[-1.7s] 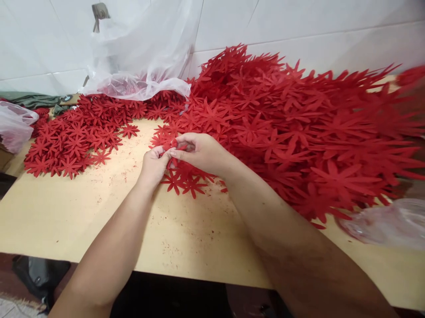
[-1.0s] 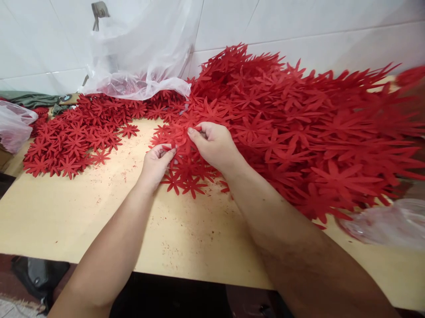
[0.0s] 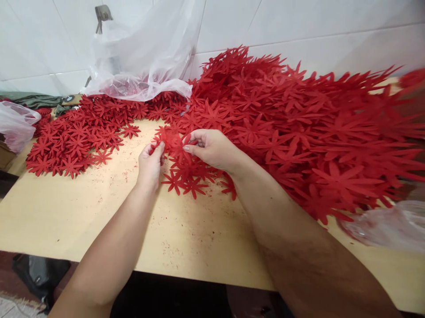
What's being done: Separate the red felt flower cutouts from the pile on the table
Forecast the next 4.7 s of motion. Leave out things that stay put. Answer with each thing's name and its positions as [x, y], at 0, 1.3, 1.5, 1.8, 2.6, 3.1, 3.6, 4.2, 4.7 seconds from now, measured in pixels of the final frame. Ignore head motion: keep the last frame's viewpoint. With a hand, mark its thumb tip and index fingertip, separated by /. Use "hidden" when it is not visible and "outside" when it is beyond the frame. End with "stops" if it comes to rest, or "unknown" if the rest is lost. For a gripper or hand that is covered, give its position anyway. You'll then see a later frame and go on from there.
red felt flower cutout stack: [173, 142] [177, 148] [176, 143] [184, 144] [175, 139] [182, 142] [178, 144] [177, 144] [184, 145]
left hand: [164, 140]/[160, 147] [188, 148]/[177, 151] [173, 141]/[166, 148] [187, 149]/[181, 143] [173, 145]/[169, 148] [179, 148]/[174, 151] [181, 148]/[174, 153] [184, 146]/[177, 147] [180, 147]/[175, 153]
right hand: [182, 149]/[185, 147] [177, 152]/[192, 153] [183, 155]/[194, 154] [186, 147]/[196, 146] [180, 148]/[184, 146] [190, 137]/[199, 140] [183, 144]/[183, 145] [177, 145]/[197, 147] [187, 134]/[209, 143]

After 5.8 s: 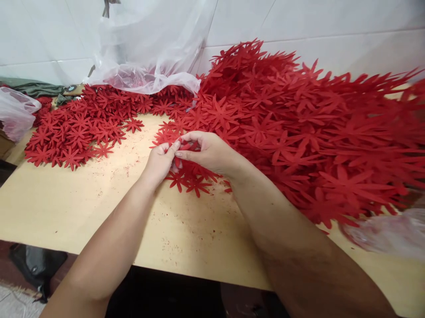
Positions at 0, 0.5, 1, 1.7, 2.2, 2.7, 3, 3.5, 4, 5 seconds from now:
red felt flower cutout stack: [178, 144] [180, 141] [183, 139] [192, 137] [187, 139] [184, 138] [186, 141] [184, 141] [178, 138] [192, 140]
left hand: [182, 139]/[180, 154] [181, 148]/[181, 143] [186, 143]/[184, 146] [185, 150]/[182, 152] [184, 146]/[180, 143] [175, 143]/[171, 148] [178, 146]/[175, 143] [183, 141]/[179, 141] [172, 136]/[169, 141] [176, 144]/[175, 150]
right hand: [174, 156]/[177, 150] [185, 146]/[186, 145] [183, 136]/[199, 148] [195, 121]/[207, 139] [187, 138]/[192, 131] [183, 139]/[197, 134] [190, 129]/[198, 135] [178, 142]/[186, 143] [187, 143]/[190, 145] [201, 125]/[213, 142]

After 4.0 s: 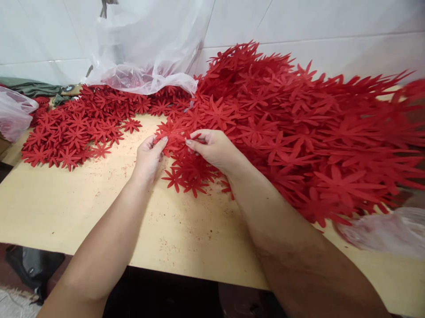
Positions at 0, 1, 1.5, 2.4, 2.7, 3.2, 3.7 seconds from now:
red felt flower cutout stack: [175, 139] [189, 140] [187, 149] [181, 143] stops
left hand: [169, 136]/[166, 141] [174, 145]/[172, 150] [182, 153]/[183, 149] [175, 144]/[176, 145] [177, 144]/[177, 146] [179, 149]/[175, 147] [179, 150]/[175, 140]
right hand: [184, 144]/[188, 145] [198, 125]/[210, 143] [182, 131]/[194, 155] [173, 151]/[178, 151] [181, 137]/[194, 152] [181, 147]/[185, 141] [182, 145]/[187, 131]

